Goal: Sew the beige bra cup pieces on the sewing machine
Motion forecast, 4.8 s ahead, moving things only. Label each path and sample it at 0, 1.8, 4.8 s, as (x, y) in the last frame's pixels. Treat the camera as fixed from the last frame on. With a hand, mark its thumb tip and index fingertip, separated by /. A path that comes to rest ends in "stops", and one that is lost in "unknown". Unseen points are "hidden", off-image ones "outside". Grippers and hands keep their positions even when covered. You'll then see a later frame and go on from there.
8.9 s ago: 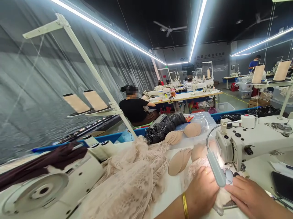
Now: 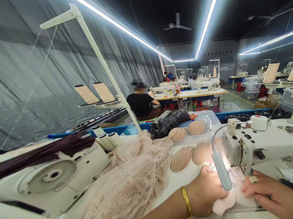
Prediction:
beige foam bra cup: (225, 198) (225, 185) hidden
sheer beige lace fabric piece: (229, 179) (224, 176) hidden
right hand: (253, 195)/(245, 197) (245, 179)/(238, 172) (240, 183)/(232, 180)

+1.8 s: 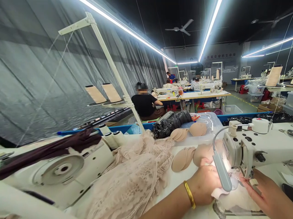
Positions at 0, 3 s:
left hand: (215, 192)/(220, 193) (204, 163)/(204, 163)
right hand: (246, 182)/(239, 175) (241, 186)/(233, 183)

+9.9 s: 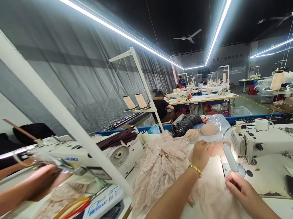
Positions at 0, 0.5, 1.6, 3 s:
beige foam bra cup: (215, 149) (219, 196) (217, 179) (235, 180)
sheer beige lace fabric piece: (214, 192) (234, 213) (218, 195) (213, 164)
left hand: (210, 147)/(210, 150) (214, 196)/(207, 193) (206, 190)/(210, 174) (234, 175)/(230, 177)

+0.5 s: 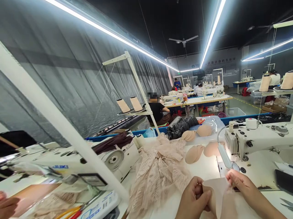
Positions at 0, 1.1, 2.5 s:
beige foam bra cup: (215, 193) (213, 178) (230, 178)
sheer beige lace fabric piece: (229, 208) (215, 193) (209, 164)
left hand: (210, 193)/(203, 192) (203, 189)/(206, 173) (229, 173)/(226, 175)

